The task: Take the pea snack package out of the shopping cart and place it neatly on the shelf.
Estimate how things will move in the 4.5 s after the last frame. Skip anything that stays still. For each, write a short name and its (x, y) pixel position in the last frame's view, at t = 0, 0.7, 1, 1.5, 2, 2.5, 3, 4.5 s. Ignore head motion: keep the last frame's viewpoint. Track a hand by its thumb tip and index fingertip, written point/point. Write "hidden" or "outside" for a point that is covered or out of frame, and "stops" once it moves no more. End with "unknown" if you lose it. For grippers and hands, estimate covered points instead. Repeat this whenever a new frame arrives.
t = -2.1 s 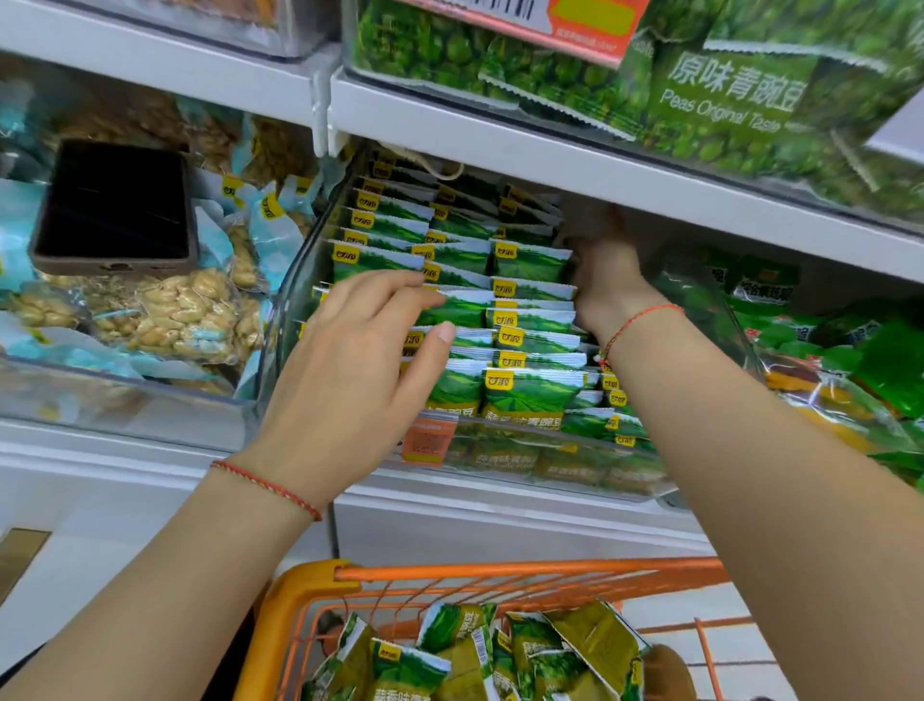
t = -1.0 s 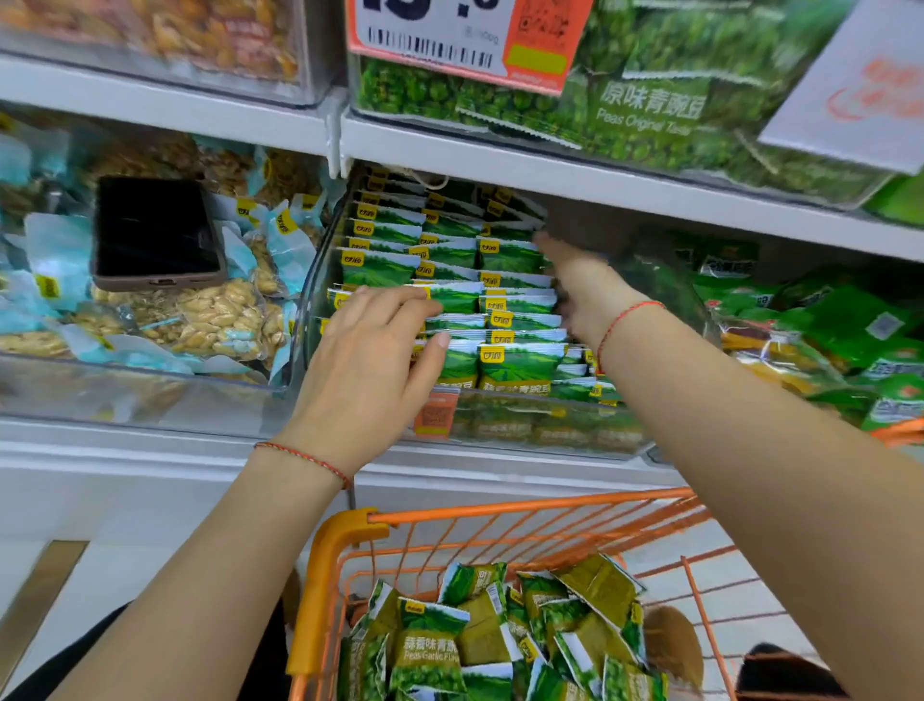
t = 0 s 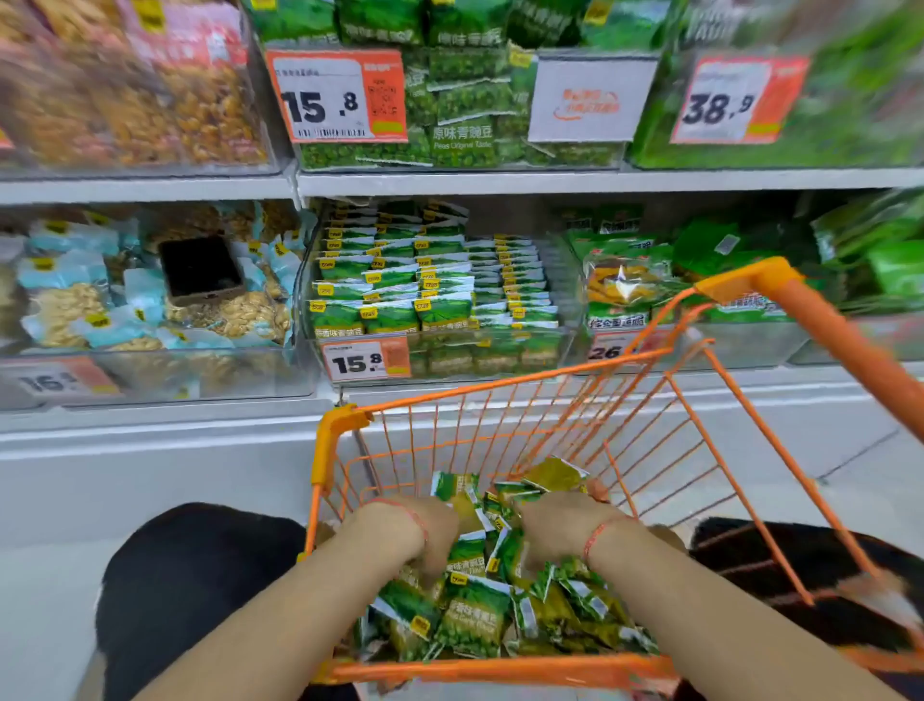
green pea snack packets: hidden (496, 476) (494, 416) (520, 402) (566, 386) (555, 382) (522, 389) (493, 231)
green pea snack packet: (475, 613) (475, 613) (475, 613) (475, 613) (481, 646) (468, 449) (516, 390) hidden
left hand: (434, 571)/(427, 546) (474, 482)/(476, 440) (493, 406)/(459, 378) (490, 378)/(484, 356) (480, 647)/(485, 592) (482, 436)/(465, 413) (512, 360)/(489, 339) (444, 274)/(430, 264)
right hand: (524, 560)/(530, 526) (511, 495)/(524, 472) (508, 425)/(497, 413) (509, 396)/(506, 384) (570, 371)/(562, 374) (550, 368)/(589, 350) (522, 372)/(529, 361) (483, 222)/(512, 220)

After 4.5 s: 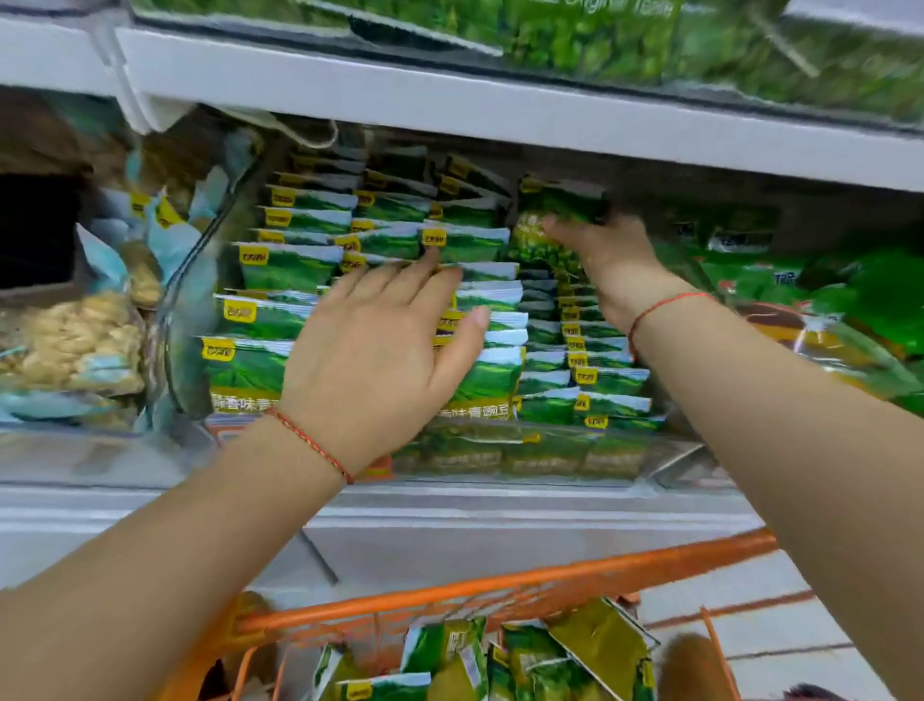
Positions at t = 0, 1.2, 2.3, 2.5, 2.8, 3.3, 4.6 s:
green pea snack packets: (556, 224) (529, 204) (538, 217) stops
left hand: (477, 306)/(449, 275) (474, 307)/(450, 276) outside outside outside (464, 671)/(469, 686) outside
right hand: (543, 207)/(583, 208) (522, 219)/(568, 177) outside outside outside outside/(605, 620) outside/(610, 695)

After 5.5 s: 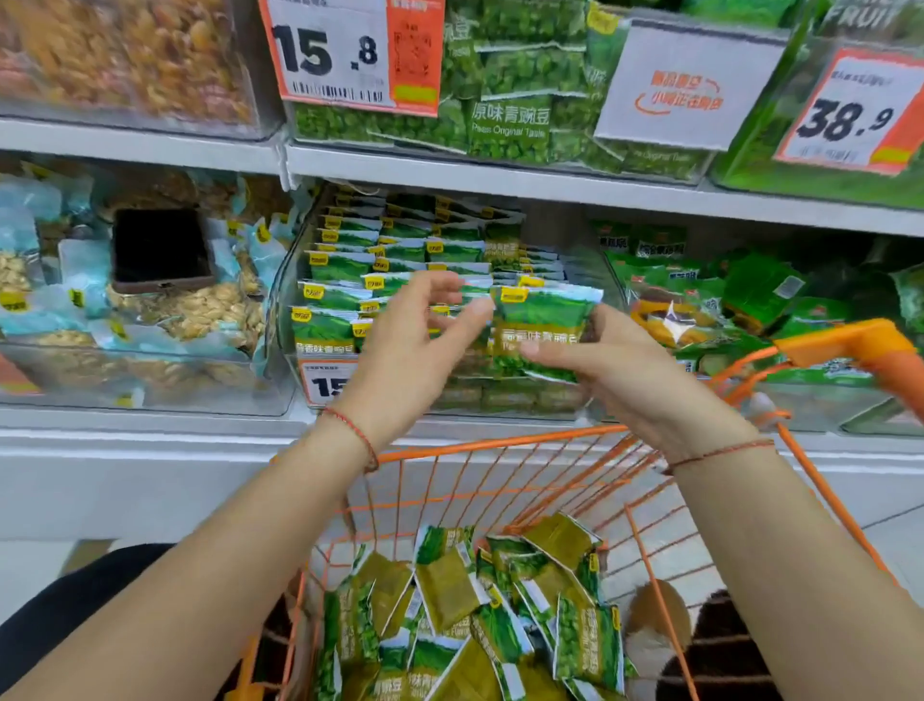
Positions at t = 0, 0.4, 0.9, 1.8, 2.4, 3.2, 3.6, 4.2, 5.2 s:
green pea snack packets: (541, 330) (539, 254) (510, 252) (506, 248) (507, 253) stops
left hand: (486, 299)/(467, 280) (376, 257)/(380, 235) (385, 260)/(387, 238) (391, 271)/(390, 240) (397, 281)/(397, 248) (479, 639)/(463, 593) outside/(592, 674) outside/(608, 692) (516, 515)/(477, 467)
right hand: (514, 344)/(528, 314) (503, 240)/(531, 245) (492, 261)/(525, 246) (512, 264)/(515, 227) (509, 272)/(513, 260) (527, 498)/(525, 503) (609, 664)/(594, 625) (584, 631)/(589, 595) (576, 468)/(587, 444)

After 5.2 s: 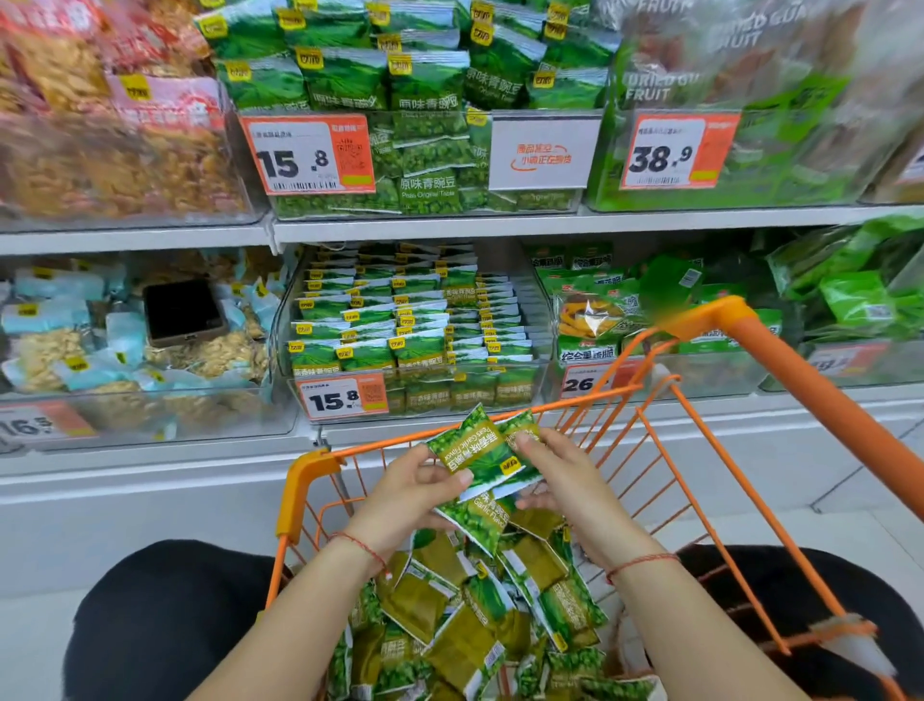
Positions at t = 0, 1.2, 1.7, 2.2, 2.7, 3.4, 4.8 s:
green pea snack packets: (484, 460) (479, 494) (442, 579) (479, 554) (453, 534) (453, 493) (479, 457)
left hand: (472, 475)/(444, 449) (466, 468)/(455, 446) (487, 528)/(477, 461) (472, 607)/(479, 518) (468, 608)/(467, 541) (465, 502)/(453, 475) (469, 427)/(462, 428)
right hand: (510, 431)/(528, 419) (459, 507)/(472, 462) (480, 502)/(466, 489) (501, 535)/(519, 545) (484, 534)/(507, 538) (484, 475)/(490, 471) (482, 464)/(504, 436)

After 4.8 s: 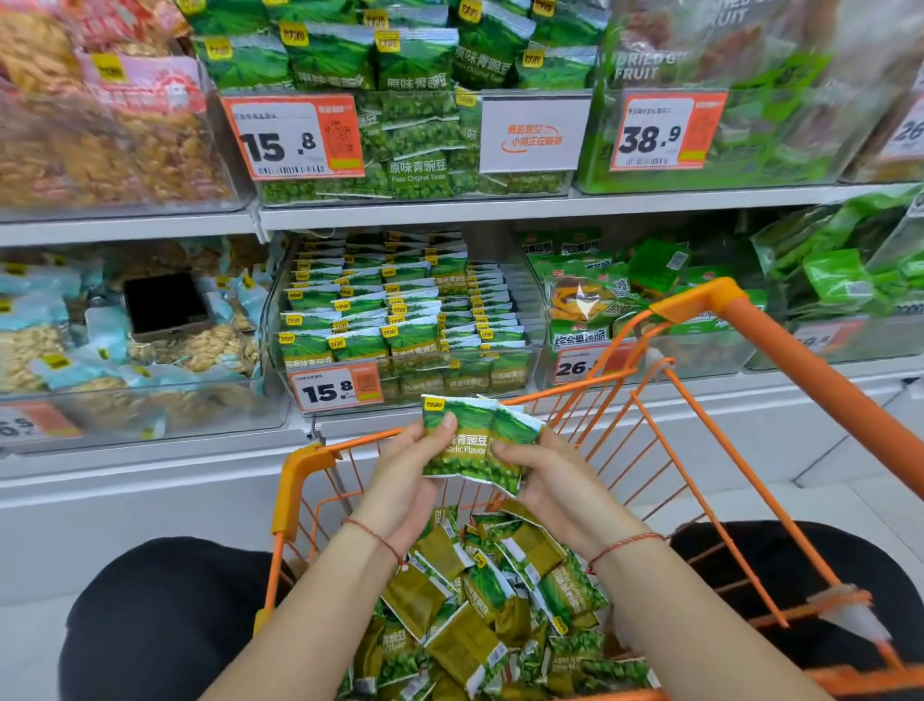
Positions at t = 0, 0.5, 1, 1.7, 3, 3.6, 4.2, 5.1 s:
green pea snack packets: (478, 441) (471, 440) (463, 436) (459, 336) (452, 280) (458, 300) stops
left hand: (467, 410)/(459, 414) (472, 411)/(457, 379) (452, 410)/(428, 373) (436, 302)/(429, 300) (418, 314)/(396, 300) (414, 310)/(395, 287) (449, 571)/(445, 542) (467, 486)/(456, 475)
right hand: (481, 448)/(501, 420) (489, 440)/(496, 419) (473, 447)/(495, 389) (457, 341)/(472, 317) (450, 280)/(488, 269) (475, 270)/(492, 258) (524, 544)/(538, 530) (494, 469)/(512, 466)

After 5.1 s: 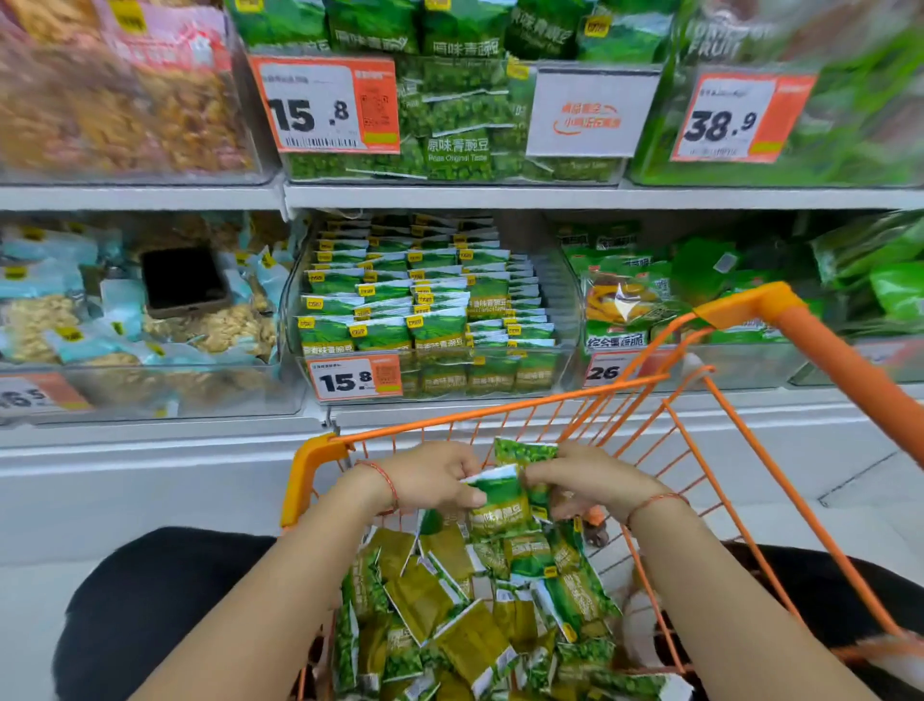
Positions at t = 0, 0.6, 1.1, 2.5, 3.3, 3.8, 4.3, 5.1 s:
green pea snack packets: (508, 491) (511, 444) (522, 454) (516, 428) (515, 439) (524, 428) (521, 424) (497, 355)
left hand: (488, 493)/(477, 480) (474, 440)/(477, 442) (505, 443)/(500, 432) (502, 441)/(486, 438) (488, 423)/(477, 392) (536, 435)/(526, 430) (515, 437)/(513, 412) (493, 370)/(455, 323)
right hand: (517, 477)/(536, 474) (532, 463)/(525, 440) (505, 438)/(493, 422) (541, 410)/(576, 388) (520, 415)/(543, 376) (531, 400)/(554, 360) (543, 413)/(552, 383) (479, 363)/(490, 349)

